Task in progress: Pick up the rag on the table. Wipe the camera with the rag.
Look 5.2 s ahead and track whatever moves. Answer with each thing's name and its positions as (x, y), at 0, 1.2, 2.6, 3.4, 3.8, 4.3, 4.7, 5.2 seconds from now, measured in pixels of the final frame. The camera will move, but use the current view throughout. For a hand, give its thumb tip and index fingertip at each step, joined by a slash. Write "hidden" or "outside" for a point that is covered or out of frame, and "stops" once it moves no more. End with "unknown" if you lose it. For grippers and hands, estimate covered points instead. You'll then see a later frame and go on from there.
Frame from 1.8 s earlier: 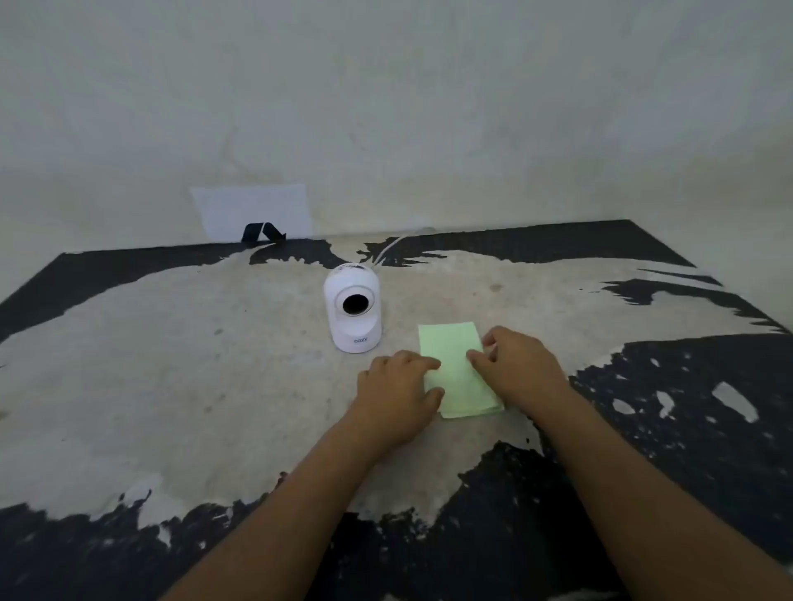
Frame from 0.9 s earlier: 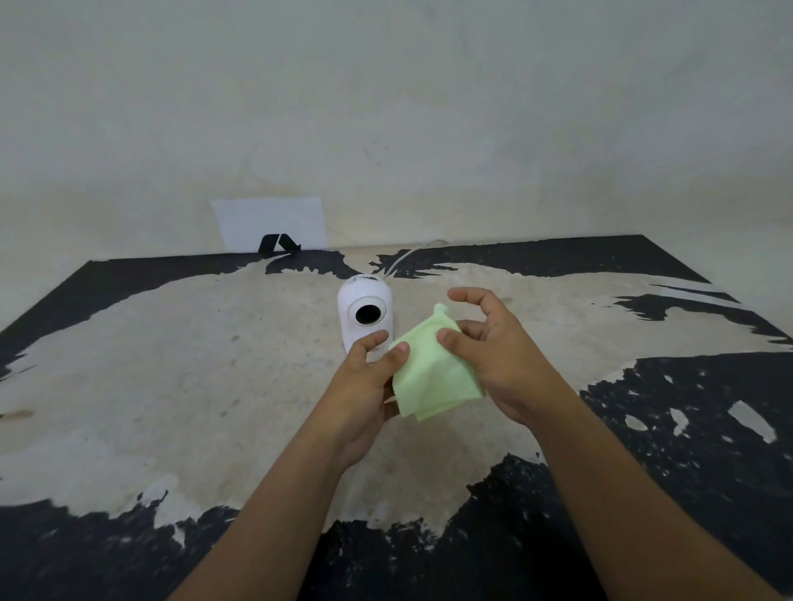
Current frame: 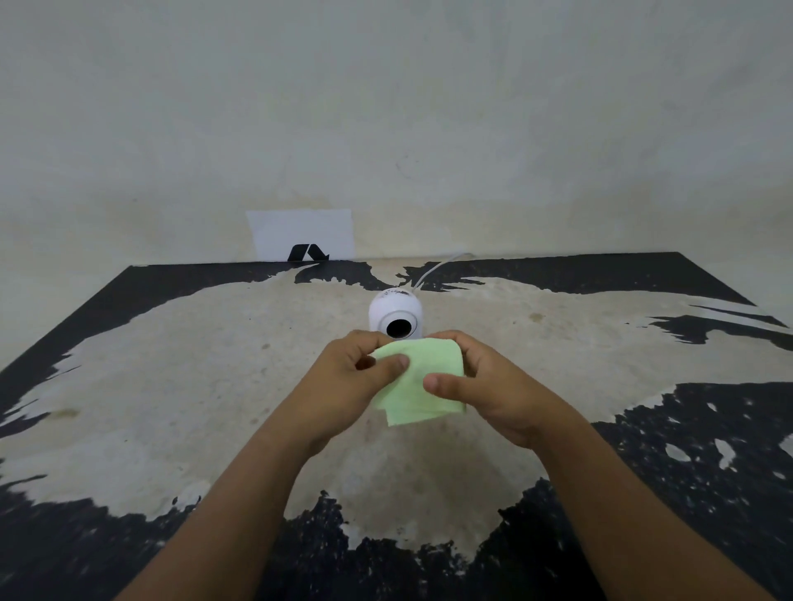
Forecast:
light green rag: (418, 379) (415, 296) hidden (381, 289) (406, 287) (372, 326) (368, 331) (365, 317)
white security camera: (396, 318) (392, 331) (390, 356) (397, 330) stops
left hand: (403, 356)/(411, 357) (406, 360)/(376, 323) (350, 341)/(336, 306) (372, 294)/(391, 297) (395, 261)/(413, 291) (368, 317)/(394, 313) (385, 334)/(397, 340) (354, 321)/(374, 319)
right hand: (422, 378)/(418, 353) (405, 294)/(405, 284) (341, 291)/(355, 247) (420, 303)/(409, 294) (424, 296)/(404, 311) (420, 295)/(410, 288) (420, 291)/(405, 292) (409, 286)/(405, 277)

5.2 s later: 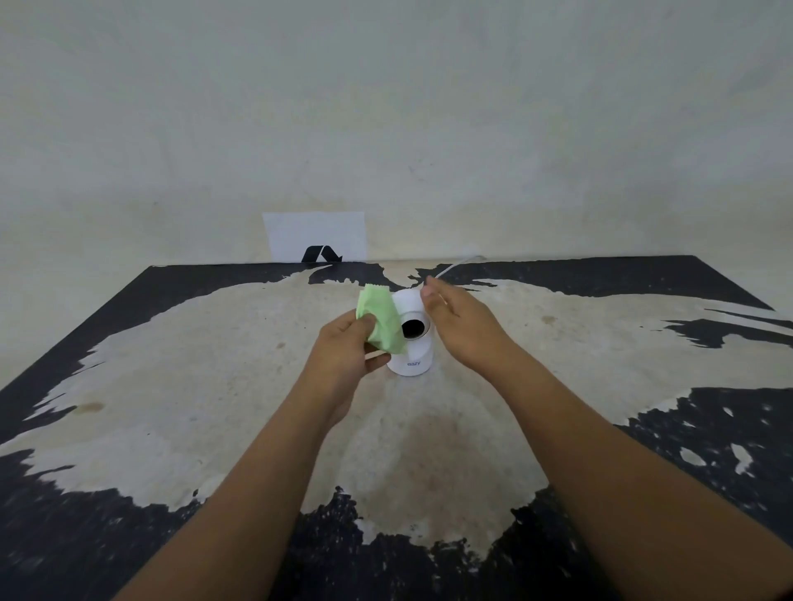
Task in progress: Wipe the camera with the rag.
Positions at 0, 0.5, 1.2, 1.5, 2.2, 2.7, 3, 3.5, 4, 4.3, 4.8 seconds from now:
light green rag: (380, 317) (435, 306) (437, 317) (438, 314) (438, 305) (394, 299) (407, 313) (439, 341) (405, 332) (405, 334) (426, 337)
white security camera: (413, 332) (409, 343) (408, 331) (408, 332) (406, 331) (395, 347) (398, 338) (411, 332) (412, 332) (408, 332) (407, 316)
left hand: (370, 321)/(389, 320) (390, 290)/(403, 295) (400, 298)/(407, 286) (400, 299)/(407, 287) (401, 300)/(409, 289) (392, 310)/(409, 291) (396, 301)/(405, 294) (397, 309)/(394, 283) (384, 333)/(385, 339) (385, 330)/(382, 326) (416, 353)/(420, 330)
right hand: (424, 287)/(419, 279) (437, 293)/(436, 288) (421, 311)/(422, 302) (431, 288)/(415, 295) (425, 289)/(420, 303) (377, 305)/(394, 270) (413, 324)/(405, 289) (442, 336)/(429, 316) (439, 303)/(419, 292) (428, 312)/(406, 288) (434, 322)/(409, 290)

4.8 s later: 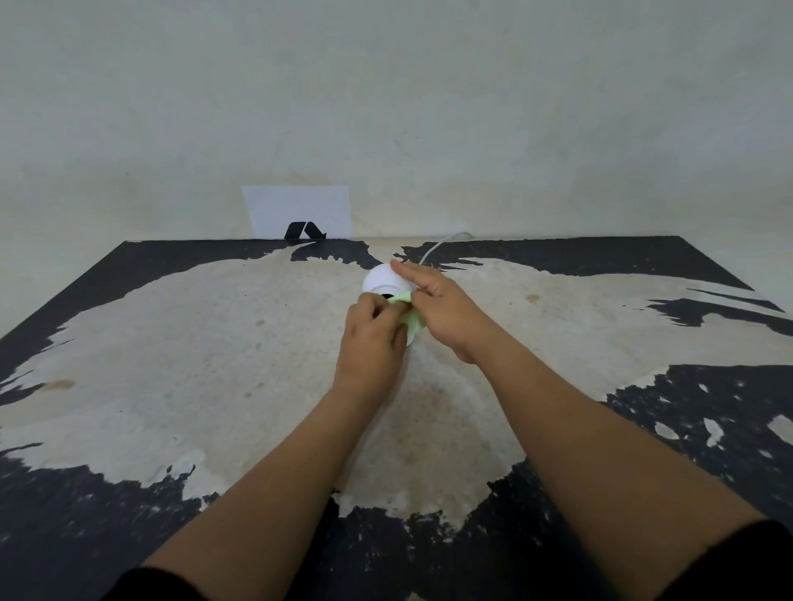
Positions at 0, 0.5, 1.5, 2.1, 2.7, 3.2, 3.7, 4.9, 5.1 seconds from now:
light green rag: (408, 313) (376, 295) (377, 333) (366, 297) (395, 289) (378, 280) (400, 305) (401, 341) (443, 308)
white security camera: (388, 292) (394, 298) (388, 299) (392, 304) (394, 314) (395, 306) (395, 303) (395, 295) (394, 306)
left hand: (397, 330)/(401, 307) (414, 350)/(399, 301) (441, 371)/(399, 326) (386, 315)/(366, 281) (388, 312)/(388, 277) (391, 304)/(377, 266) (385, 313)/(396, 296) (391, 291)/(379, 266) (379, 275)/(381, 267)
right hand: (416, 298)/(391, 265) (418, 299)/(392, 268) (418, 307)/(395, 267) (418, 304)/(395, 269) (424, 304)/(396, 269) (424, 305)/(396, 267) (422, 294)/(395, 267) (425, 309)/(422, 310) (474, 288)/(467, 292)

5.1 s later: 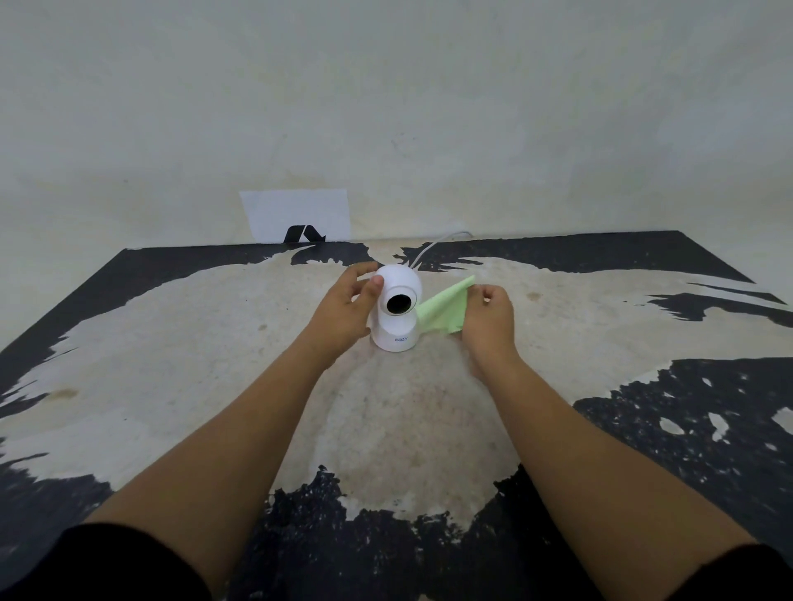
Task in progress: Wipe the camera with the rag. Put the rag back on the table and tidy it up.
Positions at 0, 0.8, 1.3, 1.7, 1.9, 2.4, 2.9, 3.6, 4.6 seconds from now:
light green rag: (445, 309) (382, 273) (440, 345) (482, 350) (487, 352) (511, 340) (521, 363) (531, 394) (527, 397)
left hand: (379, 277)/(381, 269) (379, 279)/(384, 264) (372, 286)/(372, 269) (498, 380)/(482, 349) (492, 352)/(480, 339) (499, 321)/(502, 302) (503, 304)/(504, 299) (491, 359)/(488, 358) (501, 390)/(490, 345)
right hand: (474, 288)/(468, 292) (401, 285)/(396, 262) (449, 333)/(437, 334) (492, 345)/(482, 347) (503, 351)/(491, 350) (542, 336)/(525, 349) (551, 376)/(547, 370) (556, 401)/(559, 390) (512, 386)/(510, 347)

